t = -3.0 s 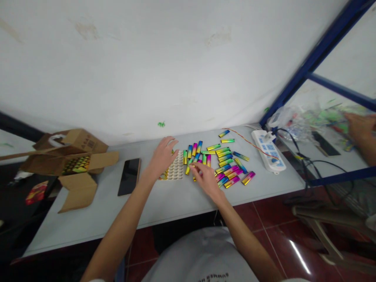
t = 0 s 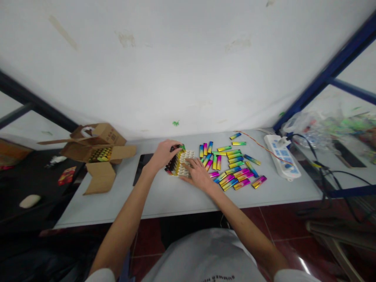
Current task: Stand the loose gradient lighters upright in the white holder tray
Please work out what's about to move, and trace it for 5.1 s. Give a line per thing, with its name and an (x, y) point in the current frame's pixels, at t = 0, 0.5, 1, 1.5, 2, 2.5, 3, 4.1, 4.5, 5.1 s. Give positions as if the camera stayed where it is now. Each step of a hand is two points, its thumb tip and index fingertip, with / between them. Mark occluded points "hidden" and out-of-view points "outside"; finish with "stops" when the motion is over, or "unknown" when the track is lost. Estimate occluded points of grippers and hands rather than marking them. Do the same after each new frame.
green-gold gradient lighter: (203, 161) (203, 161) (203, 161) (203, 161) (203, 161) (193, 154) (186, 158) (181, 151) stops
left hand: (182, 148)/(183, 147) (183, 148)/(185, 148) (186, 150)/(186, 149) (186, 147)/(189, 142) (201, 158)/(198, 159) (194, 150)/(195, 153) (191, 153)/(191, 160) (181, 148)/(182, 146) (180, 152)/(184, 152) (183, 151)/(186, 149)
right hand: (180, 177)/(182, 164) (180, 178)/(181, 164) (180, 178)/(181, 163) (179, 179)/(181, 163) (231, 180)/(230, 172) (223, 170)/(219, 162) (213, 168)/(208, 163) (188, 173)/(186, 171) (184, 178)/(183, 167) (186, 176)/(184, 166)

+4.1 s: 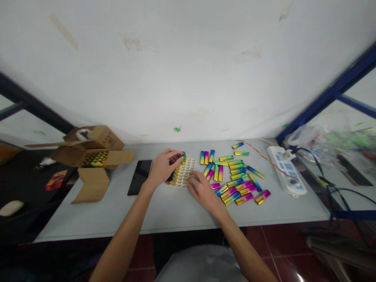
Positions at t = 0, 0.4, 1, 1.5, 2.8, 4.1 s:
green-gold gradient lighter: (216, 172) (216, 172) (216, 172) (216, 172) (180, 167) (181, 163)
left hand: (182, 158)/(184, 155) (180, 160)/(185, 160) (184, 159)/(187, 158) (220, 169)/(216, 170) (187, 165)/(186, 176) (183, 164)/(183, 163)
right hand: (189, 184)/(186, 182) (183, 189)/(183, 177) (186, 187)/(185, 176) (239, 189)/(237, 181) (210, 174)/(205, 171) (185, 188)/(184, 176)

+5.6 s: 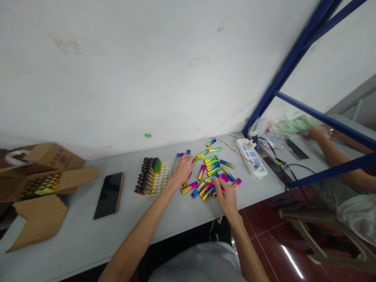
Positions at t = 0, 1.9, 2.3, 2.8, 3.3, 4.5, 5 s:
green-gold gradient lighter: (194, 160) hidden (149, 171) (152, 172) (154, 173) (157, 171) (157, 171)
right hand: (215, 179)/(211, 187) (177, 178)/(176, 183) (163, 189)/(164, 189) (168, 190)/(165, 191) (171, 191)/(169, 193) (224, 166)/(222, 165) (237, 177)/(232, 178)

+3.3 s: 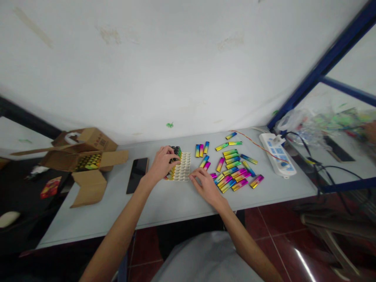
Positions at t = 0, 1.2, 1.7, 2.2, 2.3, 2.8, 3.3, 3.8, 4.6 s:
green-gold gradient lighter: (230, 152) (230, 152) (231, 149) (203, 155) (195, 156) (177, 163) (171, 168) (174, 161) (176, 160)
left hand: (179, 161)/(179, 160) (222, 156)/(223, 155) (233, 152)/(235, 149) unknown
right hand: (192, 178)/(189, 179) (247, 159)/(243, 159) (260, 172)/(254, 172) (232, 161)/(228, 166) (223, 159)/(219, 166) (192, 169)/(191, 173) (192, 168)/(191, 172) (187, 173)/(186, 173) (227, 165)/(225, 166)

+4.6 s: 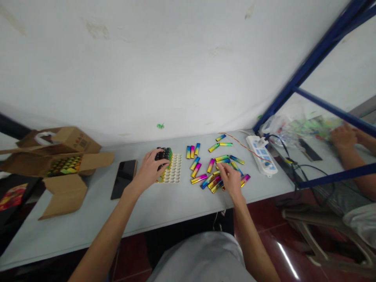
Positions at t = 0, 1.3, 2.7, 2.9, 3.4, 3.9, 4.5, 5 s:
green-gold gradient lighter: (222, 158) (206, 148) (163, 166) (165, 167) stops
green-gold gradient lighter: (223, 162) (223, 162) (223, 162) (223, 162) (223, 162) (223, 162) (224, 159) (201, 163)
left hand: (167, 164)/(170, 164) (211, 148)/(210, 151) (167, 165)/(170, 163) (168, 168)/(171, 166) (168, 169)/(169, 168) (193, 166)/(196, 161) (226, 165)/(224, 164) unknown
right hand: (218, 165)/(216, 167) (233, 169)/(227, 171) (181, 173)/(180, 177) (178, 180)/(176, 179) (198, 179)/(195, 179) (236, 174)/(230, 175) (257, 180)/(246, 180) (236, 175)/(226, 178)

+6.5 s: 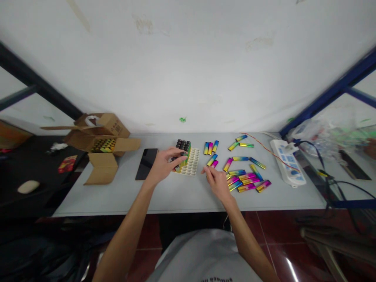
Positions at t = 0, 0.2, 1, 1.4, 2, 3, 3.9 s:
green-gold gradient lighter: (233, 145) (233, 145) (233, 145) (233, 145) (232, 143) hidden (181, 165)
left hand: (187, 157)/(187, 154) (187, 161)/(187, 159) (187, 159)/(187, 161) (218, 151)/(219, 149) (233, 145)/(232, 143) unknown
right hand: (205, 168)/(202, 174) (213, 168)/(207, 172) (242, 174)/(235, 173) (258, 175)/(249, 176) (259, 180)/(251, 180) (215, 171)/(206, 173) (192, 175)/(189, 168)

